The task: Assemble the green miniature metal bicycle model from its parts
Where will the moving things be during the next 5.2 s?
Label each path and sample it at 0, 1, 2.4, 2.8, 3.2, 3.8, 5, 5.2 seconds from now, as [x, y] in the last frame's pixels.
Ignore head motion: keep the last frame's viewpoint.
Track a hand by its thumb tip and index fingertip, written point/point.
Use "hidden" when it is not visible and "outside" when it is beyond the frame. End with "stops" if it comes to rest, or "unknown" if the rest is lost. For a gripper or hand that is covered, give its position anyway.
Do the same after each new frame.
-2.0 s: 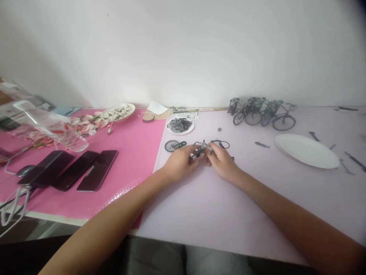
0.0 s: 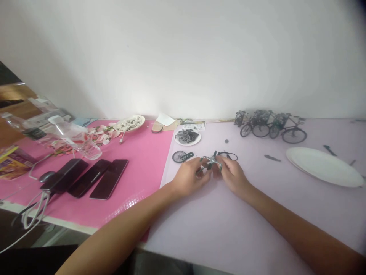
left hand: [210, 172]/[211, 170] [209, 170]/[208, 171] [207, 171]/[218, 161] [206, 170]/[217, 159] [209, 176]/[219, 161] stops
right hand: [216, 157]/[217, 172] [217, 157]/[216, 169] [219, 155]/[220, 169] [218, 156]/[219, 161] [219, 154]/[220, 167] [220, 155]/[220, 167] stops

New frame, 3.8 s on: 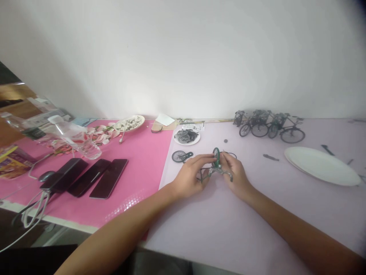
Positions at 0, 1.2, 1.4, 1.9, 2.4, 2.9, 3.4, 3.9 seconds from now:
green miniature bicycle frame with front wheel: [214, 167] [213, 167] [213, 166] [215, 167] [216, 168] [213, 161] [206, 160] [194, 150]
left hand: [206, 174]/[219, 161] [207, 172]/[218, 161] [206, 172]/[218, 162] [205, 177]/[219, 163] [208, 175]/[221, 163] [200, 163]/[193, 138] [206, 156]/[210, 153] [193, 144]/[193, 143]
right hand: [219, 154]/[219, 166] [217, 155]/[220, 165] [216, 155]/[219, 163] [219, 154]/[220, 166] [222, 156]/[221, 167] [222, 151]/[221, 158] [213, 156]/[213, 160] [217, 144]/[216, 148]

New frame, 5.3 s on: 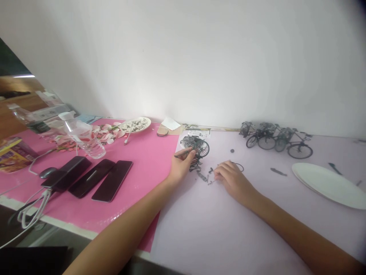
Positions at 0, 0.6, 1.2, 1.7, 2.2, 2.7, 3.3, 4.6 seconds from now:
green miniature bicycle frame with front wheel: [196, 156] [200, 159] [209, 166] [214, 173] [215, 174] [215, 174] [215, 172] [215, 182]
left hand: [198, 149]/[194, 148] [202, 153]/[199, 151] [210, 161]/[208, 157] [217, 169]/[214, 163] [219, 171]/[217, 165] [219, 170]/[218, 165] [215, 163]/[213, 163] [222, 178]/[222, 180]
right hand: [216, 173]/[218, 179] [235, 160]/[231, 169] [224, 168]/[230, 164] [222, 172]/[225, 168] [222, 172]/[228, 166] [221, 172]/[226, 168] [220, 172]/[231, 159] [221, 173]/[224, 178]

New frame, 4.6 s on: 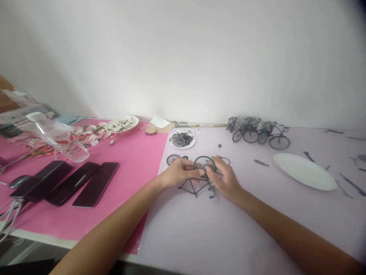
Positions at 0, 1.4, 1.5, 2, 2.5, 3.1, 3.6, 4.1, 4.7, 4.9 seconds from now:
green miniature bicycle frame with front wheel: [201, 176] [201, 176] [198, 172] [171, 140] [183, 153] [185, 157] [192, 162] [200, 166] stops
left hand: [207, 173]/[208, 174] [205, 170]/[207, 170] [203, 165]/[204, 167] [176, 140]/[172, 137] [182, 157]/[185, 151] [185, 159]/[188, 152] [193, 162]/[193, 158] [203, 170]/[202, 168] stops
right hand: [207, 167]/[210, 172] [210, 164]/[212, 173] [216, 161]/[212, 171] [201, 174]/[198, 175] [199, 175]/[199, 179] [202, 175]/[202, 179] [205, 168]/[202, 172] [209, 166]/[205, 167] [206, 167]/[204, 166] [206, 167]/[203, 166]

